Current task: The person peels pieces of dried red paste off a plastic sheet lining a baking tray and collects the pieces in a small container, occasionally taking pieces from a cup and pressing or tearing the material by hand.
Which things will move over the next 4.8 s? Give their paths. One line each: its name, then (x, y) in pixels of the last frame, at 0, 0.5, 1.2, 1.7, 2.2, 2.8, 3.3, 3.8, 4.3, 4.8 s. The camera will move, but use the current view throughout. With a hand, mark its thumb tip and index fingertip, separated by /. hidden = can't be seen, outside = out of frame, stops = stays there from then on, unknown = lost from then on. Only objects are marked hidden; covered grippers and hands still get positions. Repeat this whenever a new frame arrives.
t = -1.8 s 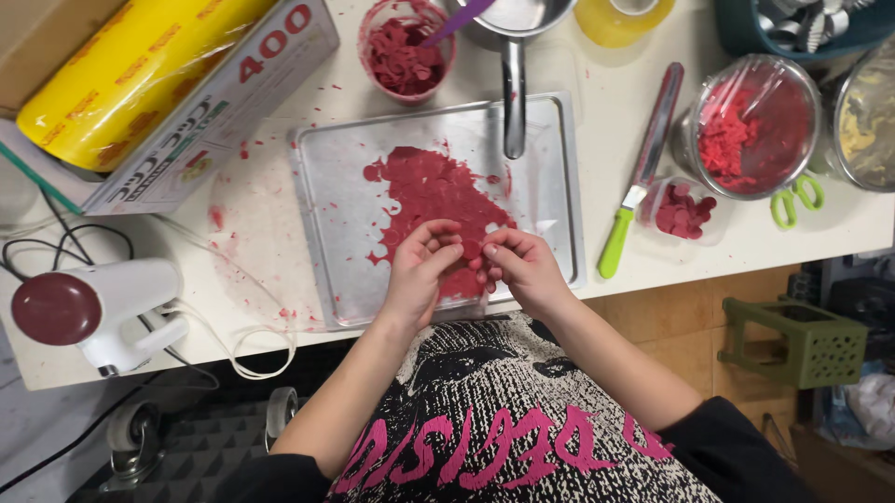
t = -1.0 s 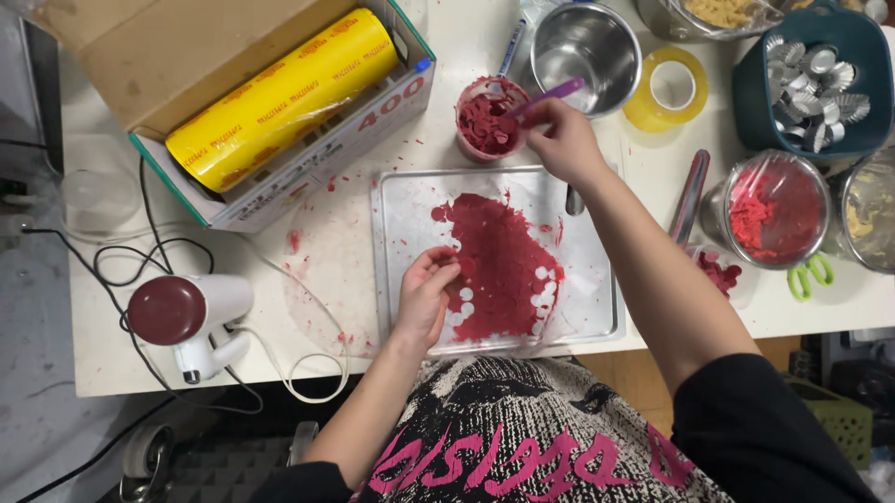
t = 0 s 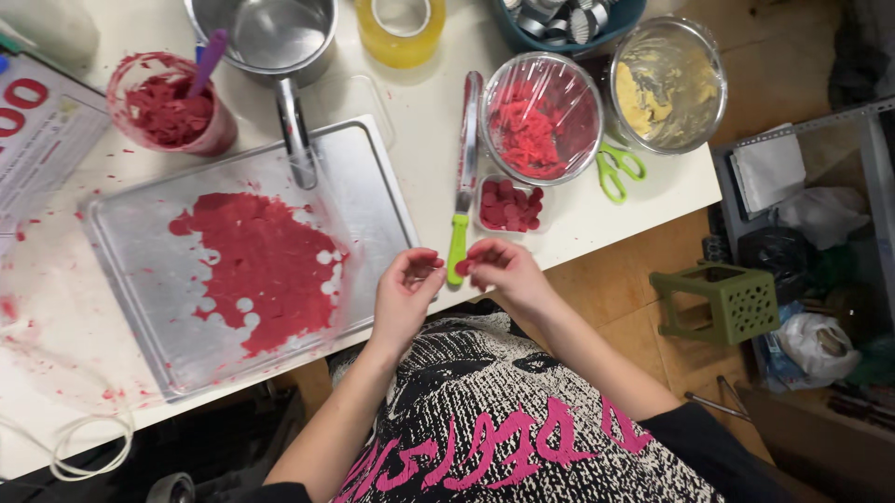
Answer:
clear plastic sheet with dried red paste: (257, 268) (257, 268) (266, 265) (241, 263) (240, 257) (250, 260) (207, 265) stops
small red paste disc: (463, 267) (517, 226) hidden hidden hidden hidden hidden hidden hidden hidden
left hand: (441, 273)/(436, 258) (396, 295)/(391, 283) (324, 314)/(319, 303) (343, 283)/(337, 265) (353, 293)/(345, 273) (355, 298)/(346, 287) (333, 296)/(331, 278) (327, 303)/(326, 280) stops
right hand: (476, 267)/(473, 257) (519, 226)/(520, 220) (371, 279)/(379, 258) (394, 268)/(374, 249) (399, 276)/(382, 262) (400, 273)/(386, 262) (378, 294)/(383, 276) (354, 307)/(349, 304) stops

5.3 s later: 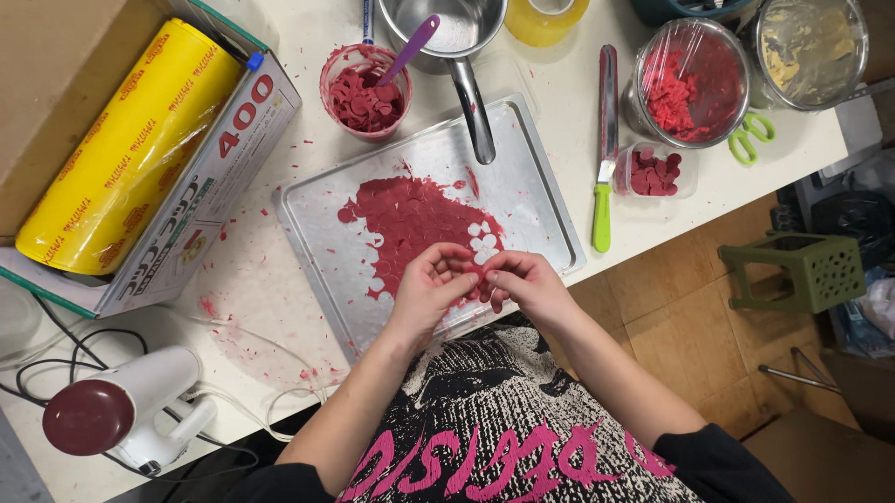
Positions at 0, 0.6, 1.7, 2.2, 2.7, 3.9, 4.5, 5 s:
small red paste disc: (481, 274) (479, 275) (478, 272) (475, 269) (420, 256) (395, 261) stops
left hand: (471, 277)/(468, 257) (472, 280)/(469, 259) (473, 282)/(472, 254) (467, 276)/(465, 253) (424, 263)/(419, 241) (398, 269)/(394, 249) stops
right hand: (492, 273)/(485, 276) (494, 273)/(486, 277) (488, 271)/(483, 277) (487, 273)/(484, 280) (461, 153)/(443, 157) (403, 91)/(388, 84) (407, 103)/(392, 86) (402, 106)/(387, 80)

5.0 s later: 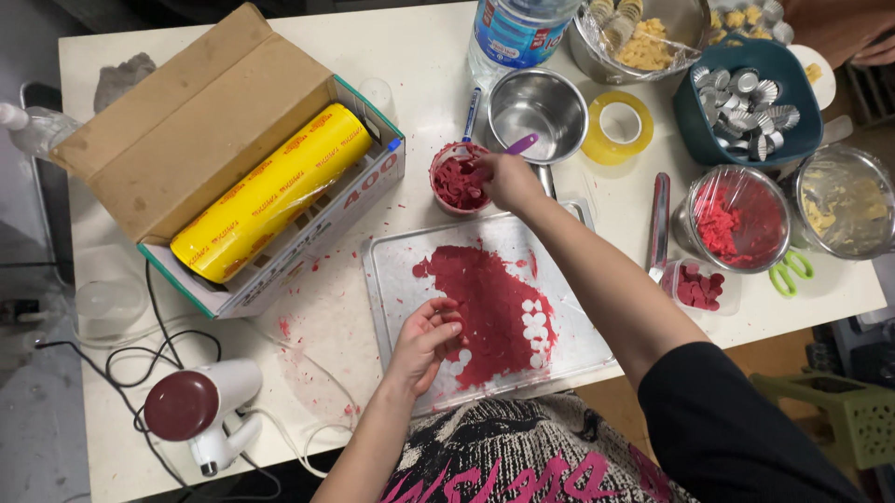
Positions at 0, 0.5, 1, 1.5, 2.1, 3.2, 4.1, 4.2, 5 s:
small red paste disc: (456, 319) (453, 331) (456, 329) (430, 321) (433, 318) (630, 352) hidden hidden hidden
left hand: (456, 326)/(454, 305) (453, 337)/(448, 318) (453, 335)/(450, 316) (429, 326)/(424, 309) (435, 325)/(431, 307) (628, 356)/(622, 335) (535, 351)/(525, 338) (508, 352)/(498, 341) (382, 382)/(373, 371)
right hand: (480, 186)/(472, 164) (488, 187)/(477, 161) (486, 197)/(485, 172) (501, 200)/(477, 190) (521, 216)/(526, 207) (637, 363)/(634, 345) (683, 332)/(677, 321) (645, 341)/(634, 327) (556, 308)/(582, 281)

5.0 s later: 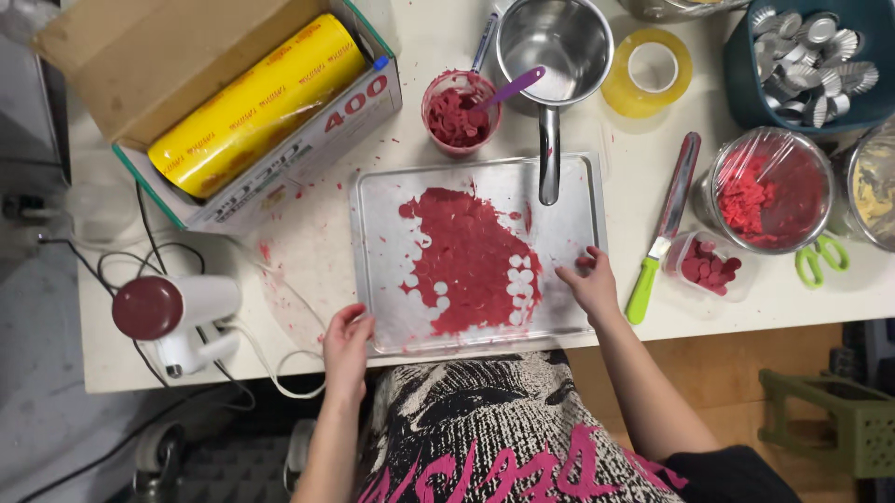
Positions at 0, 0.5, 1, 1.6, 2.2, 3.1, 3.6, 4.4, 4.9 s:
ragged red paste scrap: hidden hidden hidden hidden (472, 211) (472, 222) (470, 220) (479, 221) (479, 138)
left hand: (369, 318)/(363, 307) (454, 260)/(450, 240) (450, 273)/(447, 265) (440, 294)/(436, 283) (453, 293)/(451, 284) (474, 237)/(473, 218) (474, 233)/(471, 223) (480, 236)/(485, 220) (467, 137)/(467, 126)
right hand: (557, 269)/(590, 244) (527, 285)/(535, 258) (475, 313)/(477, 292) (481, 304)/(482, 296) (515, 289)/(513, 287) (516, 268)/(513, 266) (510, 268)/(508, 267) (512, 266)/(509, 264) (496, 152)/(498, 149)

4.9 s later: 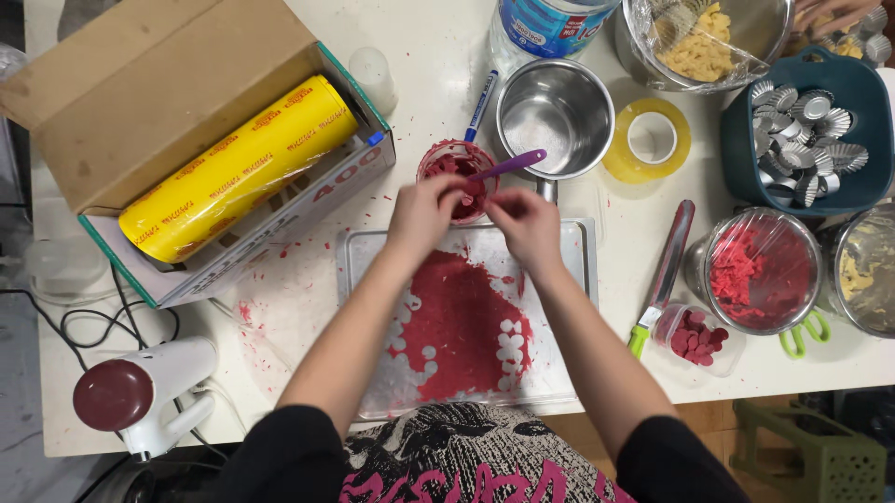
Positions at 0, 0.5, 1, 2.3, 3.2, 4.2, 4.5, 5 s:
left hand: (460, 193)/(461, 182) (450, 186)/(452, 170) (360, 352)/(354, 343) (380, 385)/(351, 383) (417, 343)/(411, 339) (431, 359)/(435, 351) stops
right hand: (489, 206)/(491, 203) (491, 196)/(492, 188) (508, 348)/(508, 329) (515, 322)/(510, 308) (498, 328)/(490, 318) (466, 351)/(465, 346) (466, 346)/(467, 347) (469, 341)/(470, 344)

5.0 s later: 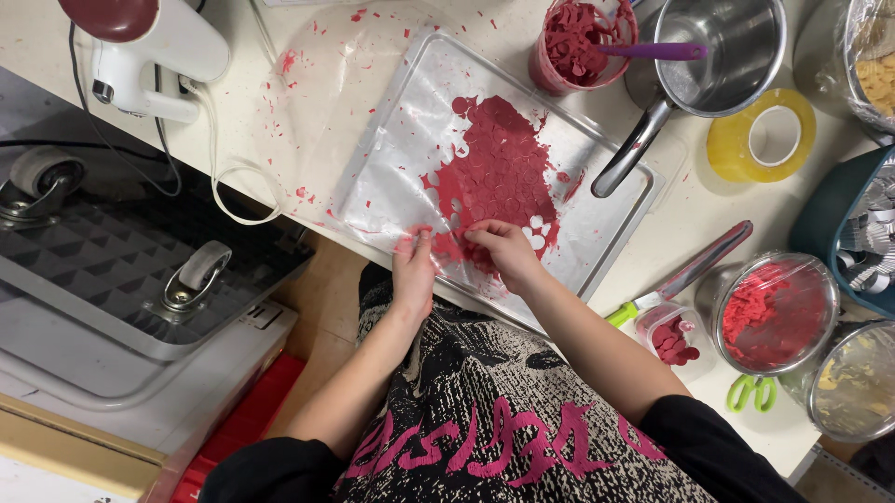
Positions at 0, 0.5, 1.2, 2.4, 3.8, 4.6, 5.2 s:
left hand: (425, 233)/(432, 228) (431, 236)/(438, 230) (429, 236)/(433, 229) (420, 232)/(429, 213) (443, 235)/(443, 230) stops
right hand: (470, 233)/(469, 237) (475, 231)/(471, 233) (469, 238)/(470, 236) (494, 246)/(490, 239) (477, 233)/(474, 230) (477, 229)/(475, 233) (489, 228)/(487, 233)

